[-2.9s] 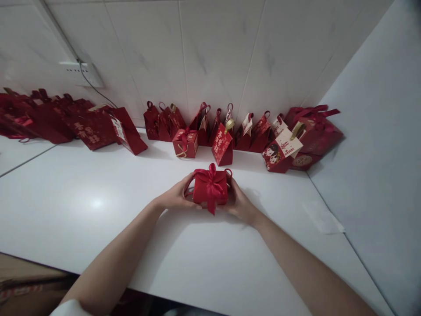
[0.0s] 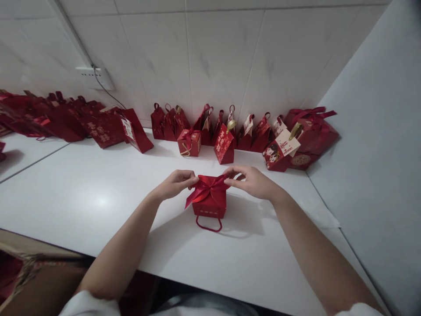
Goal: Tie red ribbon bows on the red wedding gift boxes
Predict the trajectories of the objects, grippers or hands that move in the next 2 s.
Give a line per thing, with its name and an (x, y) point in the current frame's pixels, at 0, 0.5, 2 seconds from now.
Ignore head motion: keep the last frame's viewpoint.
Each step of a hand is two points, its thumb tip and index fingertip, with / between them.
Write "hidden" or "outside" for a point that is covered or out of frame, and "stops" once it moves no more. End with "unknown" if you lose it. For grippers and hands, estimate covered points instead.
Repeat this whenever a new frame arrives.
left hand: (199, 179)/(191, 188) (198, 185)/(188, 191) (185, 179)/(189, 166)
right hand: (226, 181)/(225, 181) (222, 184)/(233, 194) (235, 163)/(229, 169)

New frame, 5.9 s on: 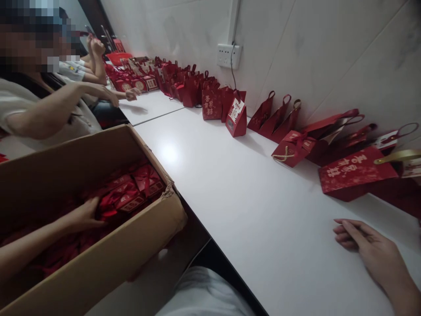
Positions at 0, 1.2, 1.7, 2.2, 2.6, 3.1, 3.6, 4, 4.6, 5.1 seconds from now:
red gift box with red cord handles: (118, 202) (127, 193) hidden hidden hidden hidden hidden hidden hidden hidden
red printed gift box with gold handles: (294, 149) (294, 149) (294, 149) (294, 149) (294, 149) (308, 143) (316, 221) (322, 218) (320, 221) (318, 218)
left hand: (105, 218)/(101, 201) (123, 208)/(124, 188) unknown
right hand: (340, 223)/(337, 222) (339, 221)/(335, 221) (335, 215)/(327, 216) outside/(410, 167) outside outside outside (290, 222)/(289, 204) (401, 260)/(402, 279) (354, 235)/(347, 231)

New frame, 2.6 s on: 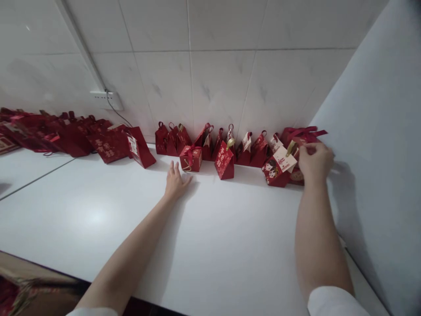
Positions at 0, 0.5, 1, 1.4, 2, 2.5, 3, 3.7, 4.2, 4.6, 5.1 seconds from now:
red printed gift box with gold handles: (191, 159) (196, 159) (214, 216) (216, 211) (213, 216) (210, 215) (210, 216) (212, 215) (211, 217) stops
left hand: (192, 176)/(179, 161) (202, 169)/(188, 155) (186, 193)/(190, 185) (202, 206)/(205, 202) (198, 196)/(198, 200) (203, 210)/(202, 210) (197, 203)/(201, 201) (200, 211)/(201, 207) (197, 204)/(202, 202) (201, 206)/(203, 204) (193, 208)/(199, 215)
right hand: (304, 147)/(303, 145) (299, 151)/(299, 151) (253, 177)/(248, 173) (194, 232)/(191, 217) (241, 216)/(245, 228) (215, 218)/(216, 217) (220, 221)/(218, 227) (229, 217)/(227, 224) (212, 202)/(209, 208) stops

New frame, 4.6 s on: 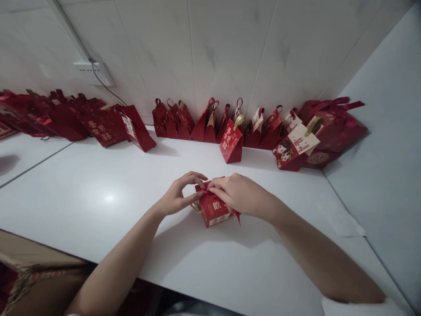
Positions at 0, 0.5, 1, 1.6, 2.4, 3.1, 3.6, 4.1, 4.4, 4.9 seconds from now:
red printed gift box with gold handles: (215, 205) (215, 205) (215, 205) (215, 205) (214, 205) (214, 206) (215, 207) (213, 208) (212, 210) (211, 212)
left hand: (203, 193)/(206, 190) (195, 196)/(202, 203) (201, 199)/(208, 194) (202, 190)/(202, 191) (203, 198)/(207, 189) (203, 199)/(207, 189) (199, 190)/(197, 200) (202, 193)/(197, 207) (204, 196)/(199, 206) (206, 199)/(192, 206)
right hand: (213, 187)/(211, 194) (213, 188)/(212, 193) (213, 195)/(210, 192) (212, 192)/(216, 197) (212, 193)/(210, 197) (213, 197)/(212, 198) (214, 194)/(213, 192) (225, 205)/(230, 204) (225, 204)/(228, 203) (226, 207)/(232, 213)

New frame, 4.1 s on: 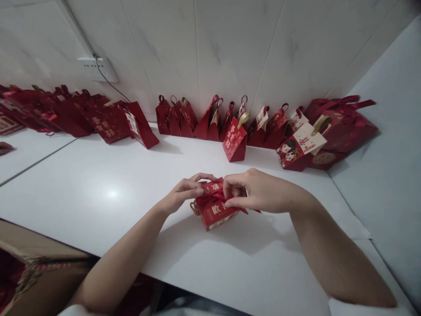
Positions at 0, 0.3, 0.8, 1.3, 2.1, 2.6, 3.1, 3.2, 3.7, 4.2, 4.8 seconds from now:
red printed gift box with gold handles: (216, 205) (215, 208) (214, 210) (212, 212) (211, 213) (208, 212) (207, 213) stops
left hand: (205, 190)/(200, 204) (208, 193)/(202, 204) (209, 196)/(195, 204) (204, 196)/(195, 204) (202, 200)/(195, 206) (201, 191)/(191, 199) (202, 191)/(202, 200) (201, 193)/(202, 200) (196, 195)/(190, 205) (194, 195)/(188, 200) (198, 195)/(191, 198)
right hand: (229, 203)/(234, 202) (228, 202)/(231, 201) (229, 205)/(235, 211) (210, 204)/(211, 203) (216, 207)/(208, 213) (211, 208)/(205, 205) (207, 207)/(205, 208) (206, 207)/(204, 209) (225, 183)/(221, 186) (224, 214)/(221, 208) (214, 212)/(216, 202)

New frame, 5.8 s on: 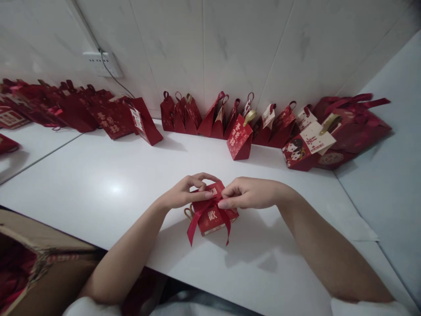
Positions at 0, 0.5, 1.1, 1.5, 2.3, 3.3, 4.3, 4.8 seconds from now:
red printed gift box with gold handles: (213, 209) (208, 201) (212, 201) (212, 203) (212, 204) (210, 197) (209, 187) (208, 186)
left hand: (213, 197)/(201, 203) (210, 195)/(201, 197) (207, 185)/(198, 194) (206, 186)/(197, 194) (209, 189)/(200, 197) (203, 183)/(200, 192) (208, 176)/(205, 181) (211, 176)/(207, 174)
right hand: (220, 207)/(240, 207) (217, 188)/(227, 199) (210, 186)/(213, 184) (210, 195)/(215, 195) (212, 184)/(214, 191) (228, 190)/(236, 196) (221, 178)/(220, 182) (213, 201)/(211, 204)

